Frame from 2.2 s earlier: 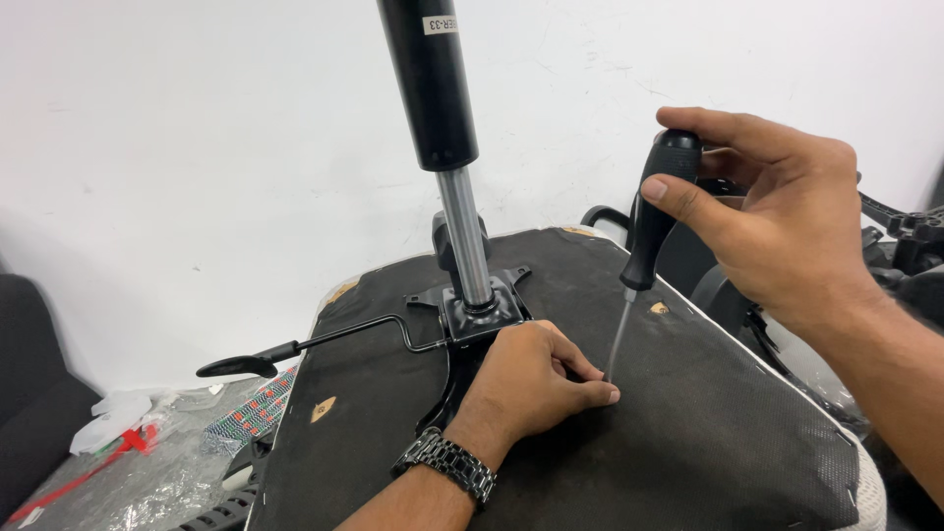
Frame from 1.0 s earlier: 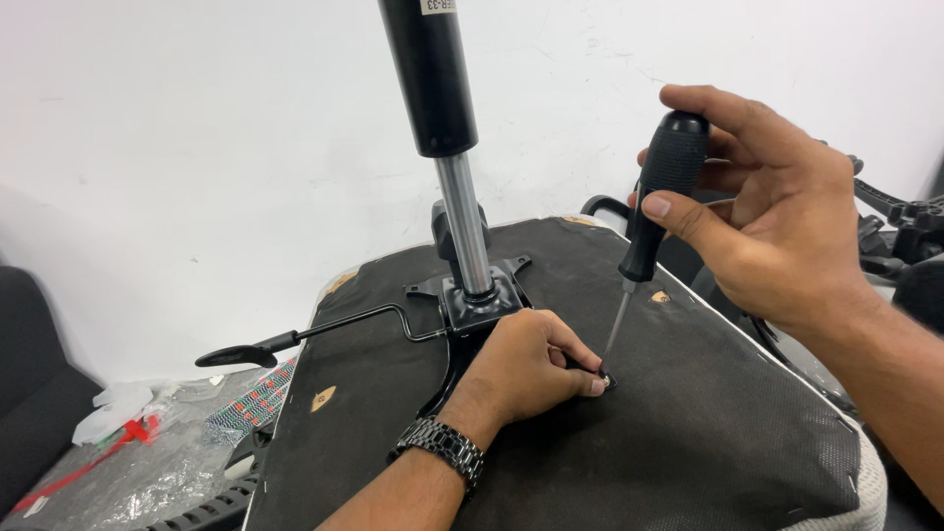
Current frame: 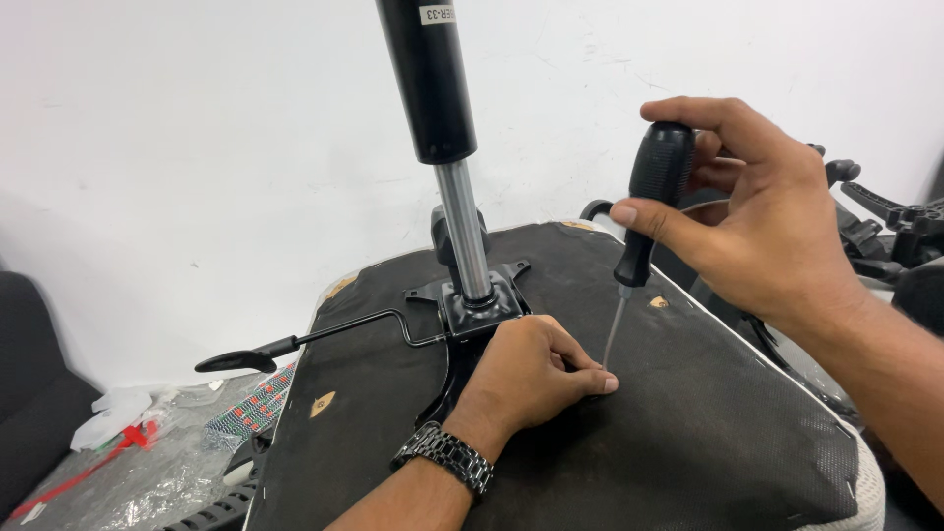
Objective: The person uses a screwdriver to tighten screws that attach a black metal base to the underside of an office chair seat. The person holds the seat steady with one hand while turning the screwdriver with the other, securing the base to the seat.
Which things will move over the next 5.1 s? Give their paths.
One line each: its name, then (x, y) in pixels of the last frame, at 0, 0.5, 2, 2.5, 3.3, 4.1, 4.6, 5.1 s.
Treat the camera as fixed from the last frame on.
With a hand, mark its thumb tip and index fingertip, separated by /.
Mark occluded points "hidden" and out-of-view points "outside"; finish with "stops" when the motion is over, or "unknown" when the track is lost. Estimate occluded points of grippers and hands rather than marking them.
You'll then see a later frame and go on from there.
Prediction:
right hand: (625, 214)/(646, 124) (648, 192)/(666, 129) (679, 154)/(681, 125) (675, 164)/(671, 119) (655, 196)/(655, 134) (658, 205)/(645, 121) (671, 194)/(661, 121) (653, 192)/(652, 111)

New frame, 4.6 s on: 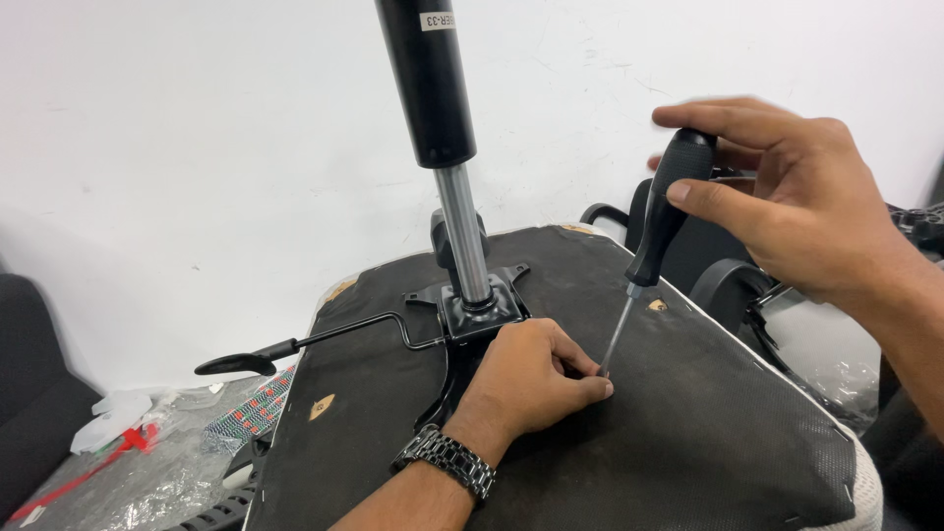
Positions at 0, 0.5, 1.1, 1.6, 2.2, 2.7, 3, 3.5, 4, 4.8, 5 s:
black-handled screwdriver: (656, 237) (650, 236) (651, 236) (654, 236) (646, 238) (635, 235) (633, 236) (629, 235) (633, 237) (660, 237) (655, 236)
right hand: (673, 195)/(664, 122) (655, 193)/(655, 112) (649, 205)/(664, 122) (645, 200)/(672, 124) (657, 197)/(661, 122) (643, 188)/(637, 112) (631, 192)/(636, 129) (634, 200)/(627, 126) (646, 210)/(636, 127) (655, 211)/(692, 110) (661, 221)/(676, 122)

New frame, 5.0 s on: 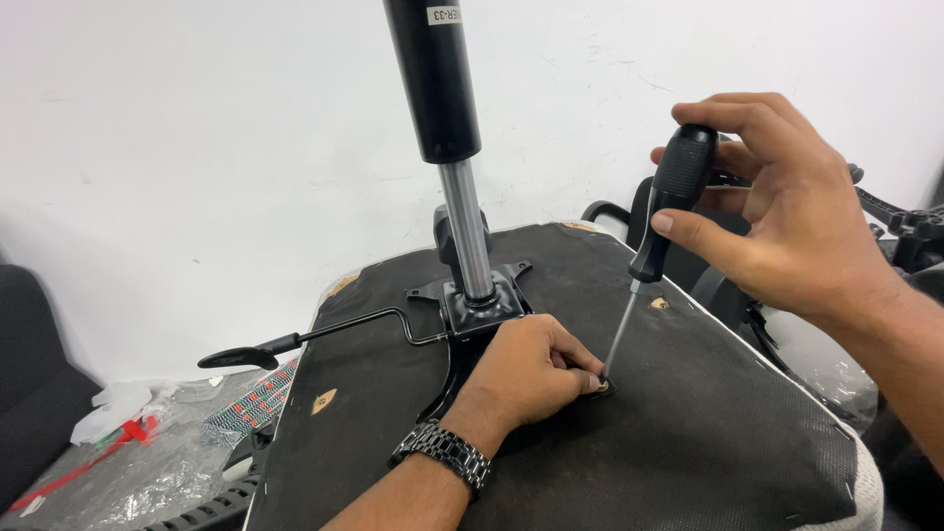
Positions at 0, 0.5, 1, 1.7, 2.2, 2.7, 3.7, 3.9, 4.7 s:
right hand: (665, 221)/(681, 122) (659, 222)/(682, 125) (652, 215)/(663, 130) (640, 202)/(659, 125) (635, 206)/(642, 130) (636, 211)/(658, 129) (643, 232)/(640, 135) (650, 230)/(651, 137) (630, 233)/(653, 134)

